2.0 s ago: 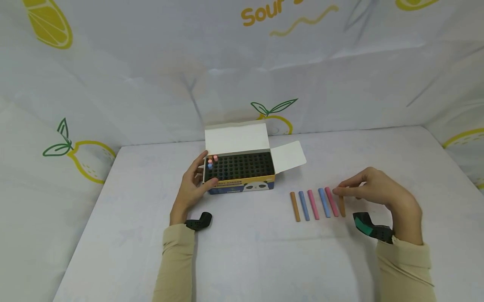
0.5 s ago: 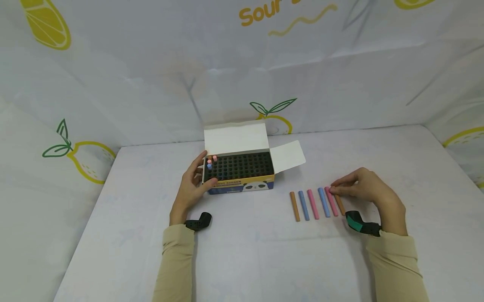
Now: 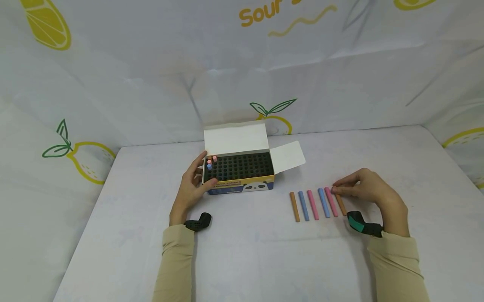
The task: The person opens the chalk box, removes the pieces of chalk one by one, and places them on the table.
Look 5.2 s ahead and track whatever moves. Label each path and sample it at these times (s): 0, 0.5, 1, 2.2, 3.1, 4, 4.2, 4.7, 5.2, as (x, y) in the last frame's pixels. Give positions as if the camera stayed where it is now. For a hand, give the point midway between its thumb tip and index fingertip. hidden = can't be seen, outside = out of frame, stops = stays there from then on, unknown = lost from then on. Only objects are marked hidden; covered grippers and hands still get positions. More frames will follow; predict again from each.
right hand: (340, 191) (341, 184) (343, 173) (276, 142) (219, 155) (218, 153) (217, 150) (213, 143) (223, 149)

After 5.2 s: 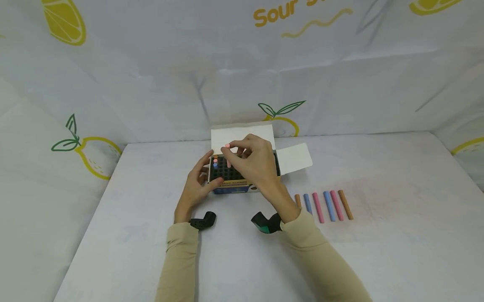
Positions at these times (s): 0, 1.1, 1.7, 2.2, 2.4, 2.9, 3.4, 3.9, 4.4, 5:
light pink chalk stick: (228, 156) (277, 175) (318, 185) (357, 201) (361, 203) (360, 204) (357, 204) stops
right hand: (231, 149) (282, 169) (322, 180) (359, 193) (362, 195) (361, 195) (355, 194) stops

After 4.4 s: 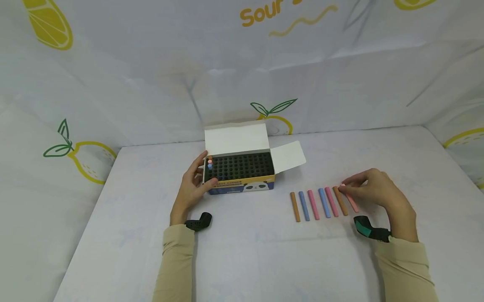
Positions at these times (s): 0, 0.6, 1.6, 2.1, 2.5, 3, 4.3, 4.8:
right hand: (348, 188) (349, 187) (353, 173) (351, 150) (325, 138) (269, 138) (215, 168) (210, 161)

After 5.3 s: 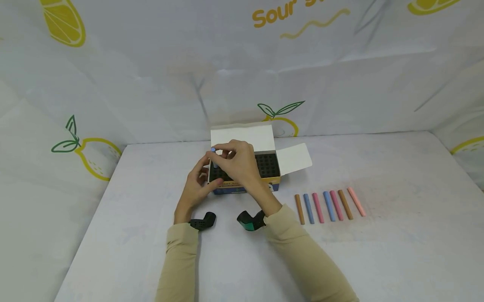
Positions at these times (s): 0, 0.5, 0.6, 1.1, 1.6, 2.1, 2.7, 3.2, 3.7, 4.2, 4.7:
blue chalk stick: (215, 159) (233, 169) (237, 171) (257, 187) (293, 194) (333, 197) (374, 200) (373, 202) (371, 202) stops
right hand: (216, 152) (234, 163) (238, 167) (258, 184) (294, 191) (337, 194) (375, 192) (376, 190) (372, 187) (369, 191) (369, 192)

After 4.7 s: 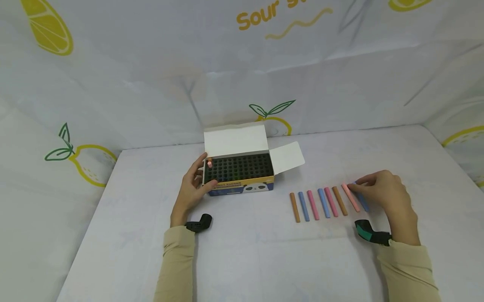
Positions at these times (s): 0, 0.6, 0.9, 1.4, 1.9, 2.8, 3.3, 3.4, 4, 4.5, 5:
right hand: (362, 187) (362, 187) (361, 185) (361, 174) (351, 151) (258, 142) (220, 153) (214, 156) (213, 165) (212, 162) (209, 160)

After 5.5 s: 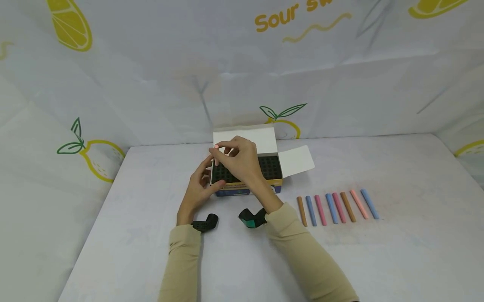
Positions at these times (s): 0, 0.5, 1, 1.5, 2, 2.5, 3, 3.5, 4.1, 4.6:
light pink chalk stick: (217, 155) (230, 166) (260, 183) (298, 191) (325, 195) (360, 193) (384, 200) (387, 206) (383, 200) (383, 202)
right hand: (218, 150) (231, 161) (262, 180) (301, 190) (331, 191) (367, 189) (388, 192) (393, 196) (386, 188) (384, 193)

